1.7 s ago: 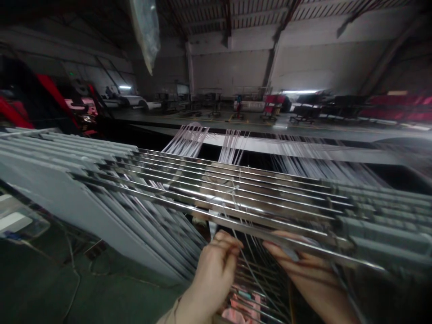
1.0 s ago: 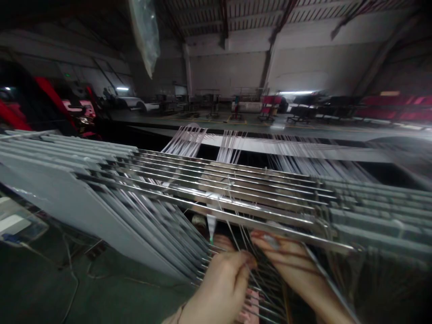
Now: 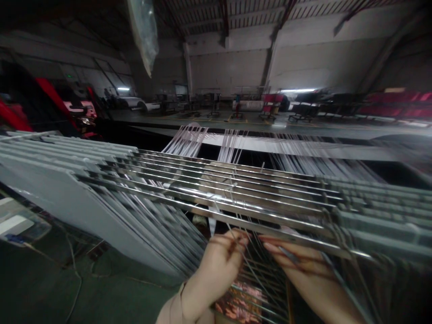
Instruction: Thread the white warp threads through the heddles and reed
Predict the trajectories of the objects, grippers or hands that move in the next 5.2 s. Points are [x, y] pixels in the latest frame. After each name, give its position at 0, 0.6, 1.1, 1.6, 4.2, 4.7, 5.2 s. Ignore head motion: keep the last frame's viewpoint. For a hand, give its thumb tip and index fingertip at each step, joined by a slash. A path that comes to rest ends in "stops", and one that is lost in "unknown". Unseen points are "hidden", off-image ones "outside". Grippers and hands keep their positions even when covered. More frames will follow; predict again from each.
bundle of white warp threads: [332, 268] [328, 264] [334, 272] [338, 274] hidden [319, 268] [321, 256]
thin metal threading hook: [287, 253] [285, 252] [286, 253] [287, 257] hidden [279, 254] [294, 263]
left hand: [235, 237]/[242, 234] [223, 240]/[230, 224] [228, 232]/[232, 233] [238, 248]/[246, 246] [239, 237]/[246, 244] [228, 233]/[235, 231] [236, 229]/[238, 227]
right hand: [273, 247]/[264, 241] [268, 247]/[262, 241] [270, 244]/[261, 239] [265, 251]/[260, 247] unknown

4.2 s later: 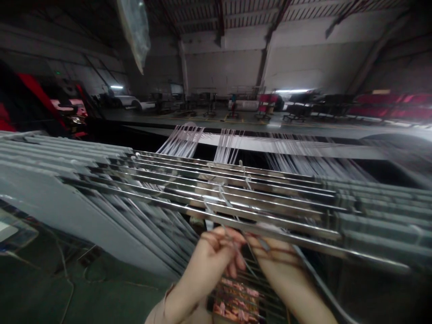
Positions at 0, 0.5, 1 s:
bundle of white warp threads: hidden [315, 267] [317, 255]
thin metal threading hook: hidden [276, 255] [291, 262]
left hand: [237, 238]/[243, 245] [225, 234]/[233, 231] [233, 230]/[235, 227]

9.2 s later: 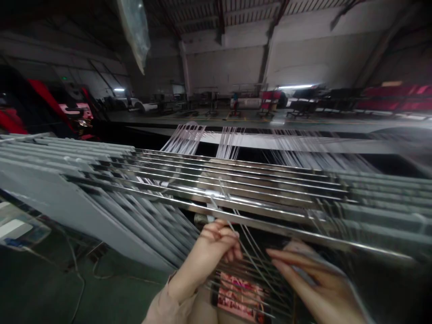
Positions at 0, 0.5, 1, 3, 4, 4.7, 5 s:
bundle of white warp threads: [327, 264] [308, 253] [325, 271] hidden [295, 267] [299, 275] [299, 275]
thin metal threading hook: [300, 273] [282, 265] hidden hidden [219, 228] [242, 251] [242, 251]
left hand: [238, 228]/[240, 229] [248, 271]/[260, 273] [225, 235]/[228, 230] [219, 237]/[227, 235] [218, 251]/[227, 257] [226, 277]/[235, 289] [221, 271]/[229, 282]
right hand: [276, 259]/[266, 254] [260, 258]/[251, 256] [280, 278]/[271, 263] unknown

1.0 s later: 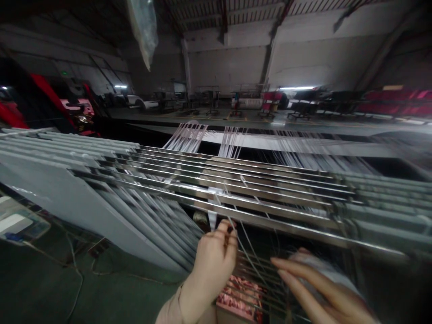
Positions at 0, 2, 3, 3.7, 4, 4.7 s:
bundle of white warp threads: [327, 272] hidden [298, 267] [301, 275] [302, 275] [294, 272]
thin metal threading hook: hidden hidden [222, 227] [244, 250] stops
left hand: [226, 234]/[229, 229] [221, 236]/[228, 234] [221, 250]/[229, 255] [229, 275]/[237, 287] [224, 269]/[231, 280] [223, 268]/[229, 281]

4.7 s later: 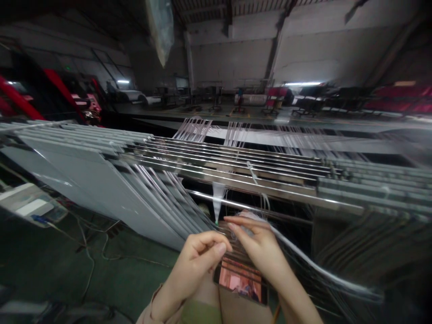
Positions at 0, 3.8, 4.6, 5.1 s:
bundle of white warp threads: [290, 247] [335, 247] [325, 247] [336, 244]
thin metal threading hook: [246, 230] [294, 229] [278, 223] [292, 231]
left hand: [228, 243]/[233, 254] [238, 209]/[236, 207] [241, 218]/[247, 219] [244, 217]/[244, 221]
right hand: [231, 222]/[223, 222] [291, 220]/[279, 214] [265, 216]/[260, 215] [275, 223]/[268, 221]

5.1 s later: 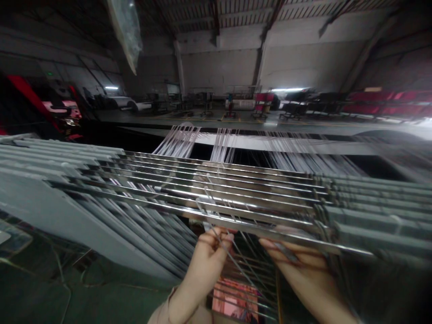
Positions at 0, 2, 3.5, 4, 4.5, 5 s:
bundle of white warp threads: [332, 265] [298, 255] [298, 257] [308, 262] [320, 268] [308, 266]
thin metal threading hook: [285, 250] [271, 263] hidden hidden [276, 245] [264, 246]
left hand: [233, 237]/[233, 240] [221, 228]/[228, 226] [243, 266]/[241, 235] [227, 216]/[229, 217] [219, 232]/[222, 227] [215, 236]/[219, 234]
right hand: [267, 242]/[259, 239] [252, 256]/[239, 249] [255, 242]/[245, 233] unknown

